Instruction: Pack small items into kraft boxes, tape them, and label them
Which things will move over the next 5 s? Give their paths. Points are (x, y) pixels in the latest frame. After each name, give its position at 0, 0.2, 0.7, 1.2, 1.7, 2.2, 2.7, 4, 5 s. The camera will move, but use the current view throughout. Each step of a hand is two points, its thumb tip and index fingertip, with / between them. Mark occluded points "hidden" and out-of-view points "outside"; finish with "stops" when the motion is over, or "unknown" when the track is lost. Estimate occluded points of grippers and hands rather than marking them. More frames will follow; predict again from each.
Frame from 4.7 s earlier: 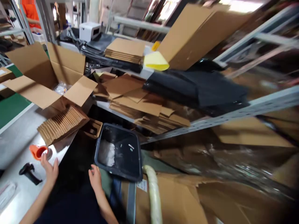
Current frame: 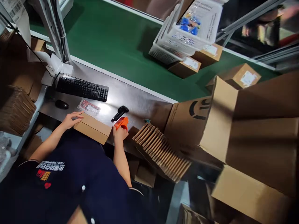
small kraft box: (93, 129) (93, 130) (87, 128) (87, 128) (88, 129) (88, 127) (89, 125) (76, 119) hidden
orange tape dispenser: (121, 124) (126, 132) (94, 131) (93, 131) (96, 132) (95, 130) hidden (110, 132) (123, 132)
left hand: (82, 120)/(82, 118) (83, 120)/(84, 114) (84, 121)/(84, 112) (82, 119)/(81, 122) (75, 118)/(75, 121) (75, 123)/(82, 118) (81, 127)/(83, 116) (94, 140)/(94, 139) unknown
right hand: (114, 125)/(116, 128) (120, 135)/(120, 135) (94, 138)/(99, 138) (94, 138)/(97, 139) (95, 138)/(102, 140) (94, 135)/(98, 137) unknown

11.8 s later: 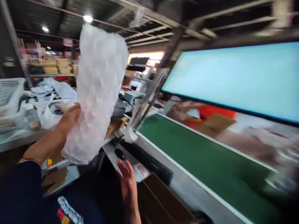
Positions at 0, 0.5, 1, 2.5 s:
bubble wrap sheet: (96, 93) (148, 177) (156, 207) (150, 182)
left hand: (87, 105)/(88, 106) (127, 148)/(130, 122) (187, 197)/(171, 182) (120, 146)/(112, 146)
right hand: (126, 166)/(121, 154) (166, 210)/(182, 210) outside (187, 198)/(183, 192)

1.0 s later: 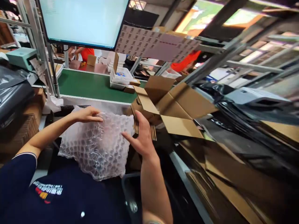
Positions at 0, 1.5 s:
bubble wrap sheet: (97, 143) (88, 135)
left hand: (103, 122)/(94, 121) (52, 133)/(47, 139)
right hand: (119, 132)/(130, 114) (103, 123)/(100, 122)

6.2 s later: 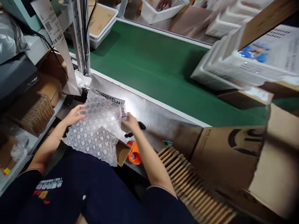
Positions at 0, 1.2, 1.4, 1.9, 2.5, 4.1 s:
small kraft box: (121, 152) (121, 152) (121, 152) (121, 152) hidden (123, 143)
bubble wrap sheet: (96, 128) (114, 104) (113, 104) (115, 104) (124, 125) (120, 139)
small clear packet with red print: (121, 115) (116, 100) (117, 99) (116, 105) (120, 121) hidden
left hand: (86, 116)/(87, 106) (107, 97)/(113, 98) (107, 97)/(112, 98) (106, 100)/(107, 99) (94, 117)/(96, 92) (124, 133)/(115, 129)
right hand: (123, 119)/(130, 117) (109, 107)/(116, 95) (117, 107)/(118, 94) (142, 137)/(145, 130) (133, 136)/(134, 133) (126, 149)/(122, 148)

